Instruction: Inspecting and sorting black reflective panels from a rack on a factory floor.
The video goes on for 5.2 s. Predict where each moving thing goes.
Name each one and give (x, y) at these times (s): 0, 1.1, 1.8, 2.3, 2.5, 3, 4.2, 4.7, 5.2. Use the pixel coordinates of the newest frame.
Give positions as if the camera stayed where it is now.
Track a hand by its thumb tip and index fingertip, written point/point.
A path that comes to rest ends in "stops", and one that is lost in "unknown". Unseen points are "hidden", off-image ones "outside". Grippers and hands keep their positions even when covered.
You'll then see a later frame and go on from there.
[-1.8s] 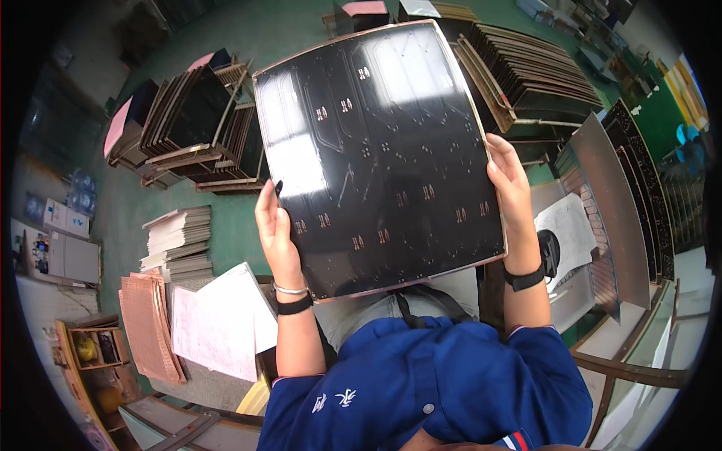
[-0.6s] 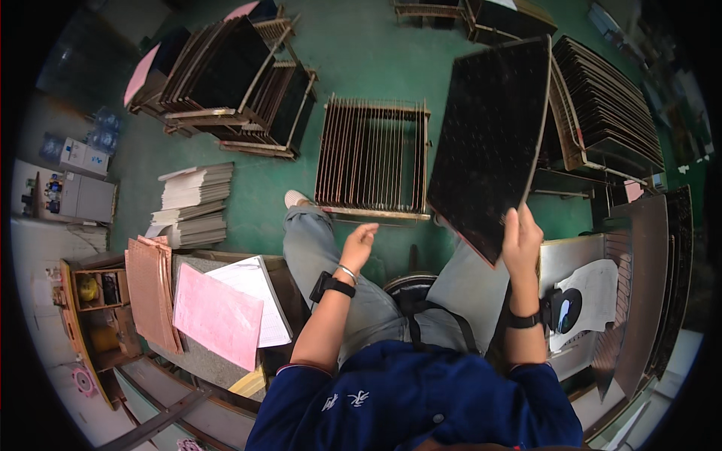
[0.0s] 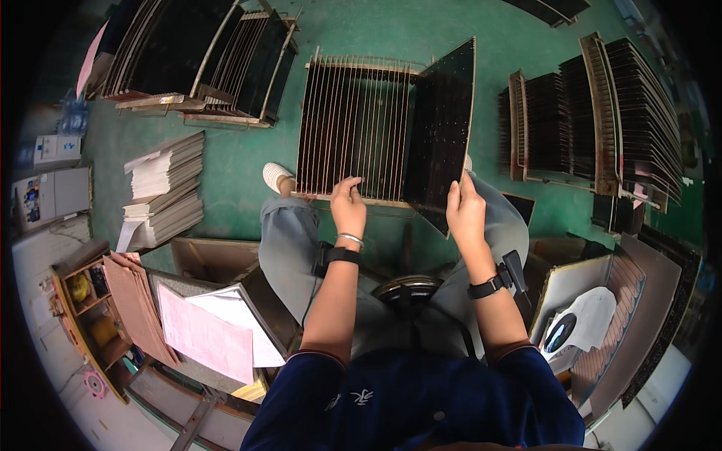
black reflective circuit panel: hidden (397, 127) (437, 203) (468, 252) (453, 267) (440, 271) (450, 288) (458, 278) (449, 256)
left hand: (355, 188)/(360, 180) (403, 184)/(401, 177) (309, 286)/(321, 282) (303, 309)/(326, 304) (277, 317)/(308, 309) (309, 325)/(309, 317) (304, 308)/(312, 285) (296, 301)/(296, 280) (317, 308)/(321, 305)
right hand: (457, 183)/(460, 163) (440, 243)/(432, 222) (547, 224)/(533, 197) (567, 277)/(560, 242) (559, 294)/(552, 261) (553, 277)/(544, 260) (571, 278)/(576, 250) (566, 294)/(578, 258) (560, 280)/(573, 247)

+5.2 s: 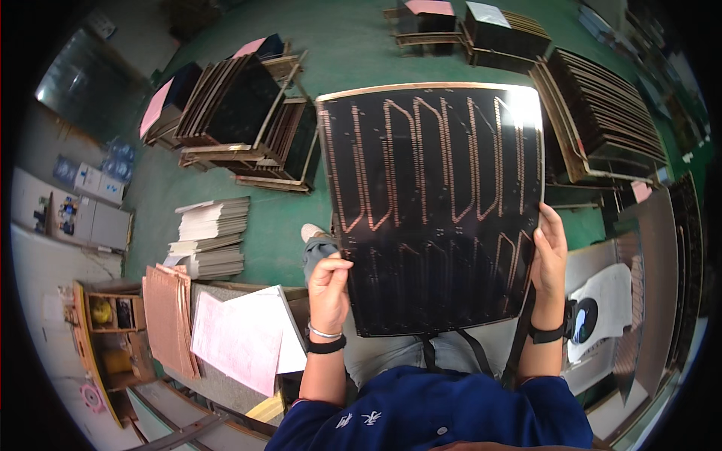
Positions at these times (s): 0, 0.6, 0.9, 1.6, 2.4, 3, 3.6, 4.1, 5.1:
black reflective circuit panel: (432, 214) (453, 196) (443, 163) (422, 167) hidden hidden hidden hidden hidden
black reflective circuit panel: hidden hidden hidden hidden (396, 156) (434, 204) (435, 221) (425, 233) (435, 236)
left hand: (343, 269)/(345, 265) (364, 234)/(361, 222) (375, 239)/(377, 233) (411, 222)/(408, 212) (379, 217)/(376, 213) (337, 260)/(342, 269) (316, 257)/(338, 254) (325, 254)/(340, 249) (347, 254)/(338, 244)
right hand: (537, 230)/(539, 203) (514, 242)/(512, 222) (465, 207)/(473, 189) (423, 203)/(425, 185) (455, 230)/(455, 218) (529, 198)/(515, 185) (541, 216)/(524, 197) (537, 225)/(526, 203) (527, 228)/(534, 214)

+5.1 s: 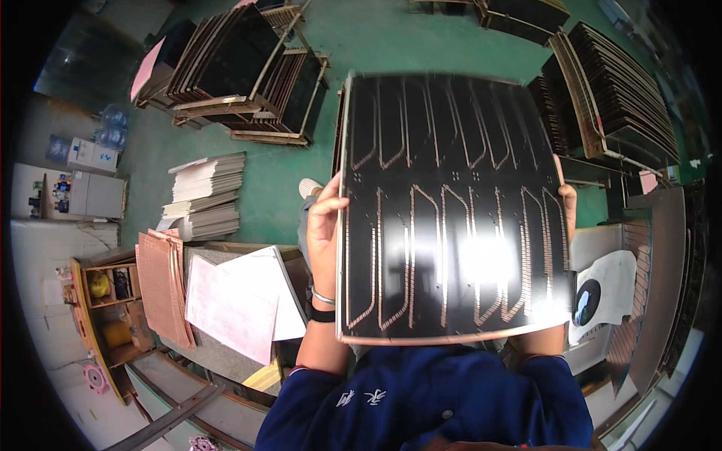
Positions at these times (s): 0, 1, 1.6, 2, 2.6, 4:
black reflective circuit panel: (453, 197) (455, 174) (446, 166) (480, 126) (437, 122) hidden
left hand: (355, 212)/(344, 199) (337, 214)/(337, 203) (347, 206)/(345, 198) (372, 184)/(375, 175) (411, 175)/(410, 167) (357, 231)/(355, 236)
right hand: (548, 201)/(557, 187) (563, 207)/(560, 181) (558, 212)/(548, 172) (511, 179)/(512, 163) (449, 149)/(454, 129) (544, 175)/(533, 155)

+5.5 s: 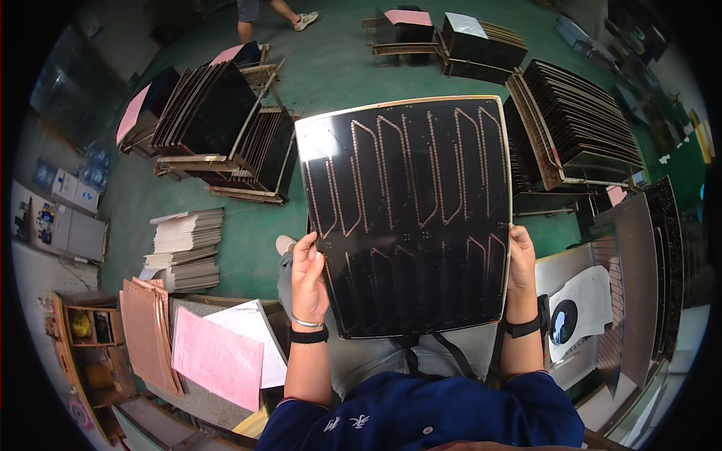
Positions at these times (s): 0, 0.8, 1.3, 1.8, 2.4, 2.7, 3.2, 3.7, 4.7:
black reflective circuit panel: (408, 223) (411, 176) (387, 177) hidden hidden hidden hidden hidden hidden
black reflective circuit panel: hidden hidden hidden (376, 187) (390, 205) (409, 217) (395, 227) (398, 235) (392, 215)
left hand: (320, 254)/(315, 234) (354, 241)/(356, 235) (379, 235)/(375, 228) (376, 232)/(375, 227) (307, 272)/(304, 275) (314, 280)/(314, 282) (299, 254)/(298, 245) (308, 254)/(305, 237) (313, 241)/(310, 228)
right hand: (508, 238)/(509, 235) (424, 218)/(431, 202) (395, 203)/(398, 180) (399, 239)/(397, 221) (472, 204)/(461, 195) (493, 207)/(481, 196) (502, 220)/(493, 201) (501, 235)/(504, 227) (502, 235)/(489, 216)

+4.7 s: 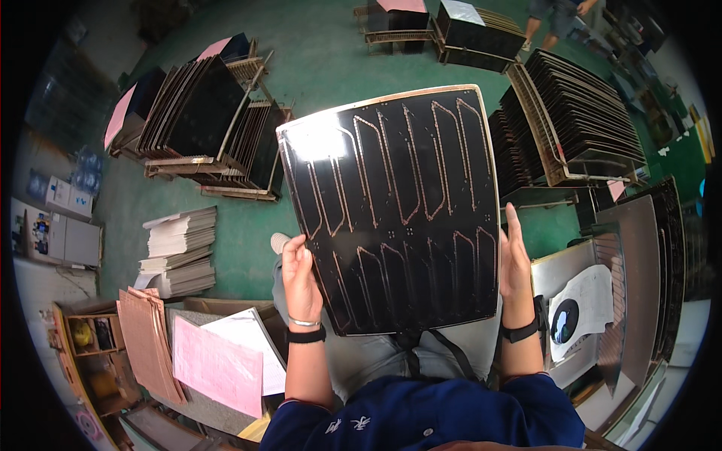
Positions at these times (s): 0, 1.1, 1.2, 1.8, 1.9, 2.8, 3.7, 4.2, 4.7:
black reflective circuit panel: (393, 220) (380, 171) (383, 176) hidden hidden hidden hidden hidden hidden
black reflective circuit panel: hidden hidden hidden (346, 184) (350, 189) (404, 218) (413, 222) (420, 208) (386, 171)
left hand: (309, 248)/(305, 233) (373, 233)/(369, 232) (372, 234)/(370, 232) (289, 257)/(287, 261) (280, 263)/(278, 267) (289, 255)/(287, 243) (320, 265)/(313, 250) (334, 224)/(332, 209) (353, 221)/(355, 215)
right hand: (509, 241)/(495, 219) (391, 206)/(396, 183) (386, 213)/(389, 190) (438, 220)/(434, 207) (448, 211)/(440, 202) (522, 235)/(513, 213) (519, 243)/(523, 238) (493, 260)/(487, 243) (399, 216)/(404, 199)

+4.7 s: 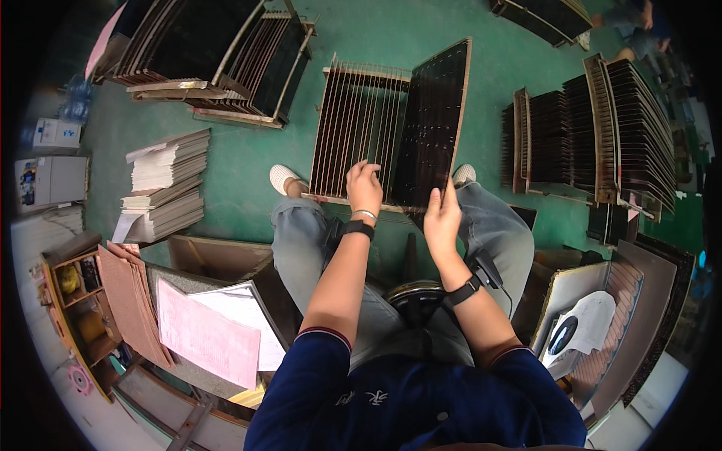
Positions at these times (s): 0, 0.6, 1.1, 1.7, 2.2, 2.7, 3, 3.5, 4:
black reflective circuit panel: (432, 130) (410, 127) hidden hidden hidden hidden hidden hidden hidden
black reflective circuit panel: hidden hidden (400, 145) (474, 253) (485, 266) (481, 234) (466, 214) (464, 138) (416, 122)
left hand: (372, 174)/(376, 167) (384, 186)/(382, 184) (309, 231)/(303, 243) (315, 282)/(339, 270) (344, 287)/(335, 287) (344, 276)/(338, 248) (335, 248)/(328, 223) (354, 186)/(358, 178) (385, 187)/(380, 174)
right hand: (438, 188)/(447, 169) (406, 181)/(411, 156) (471, 204)/(473, 185) (573, 253)/(565, 224) (567, 268)/(576, 269) (566, 275)/(570, 274) (548, 291)/(544, 262) (470, 205)/(476, 188) (419, 168)/(428, 143)

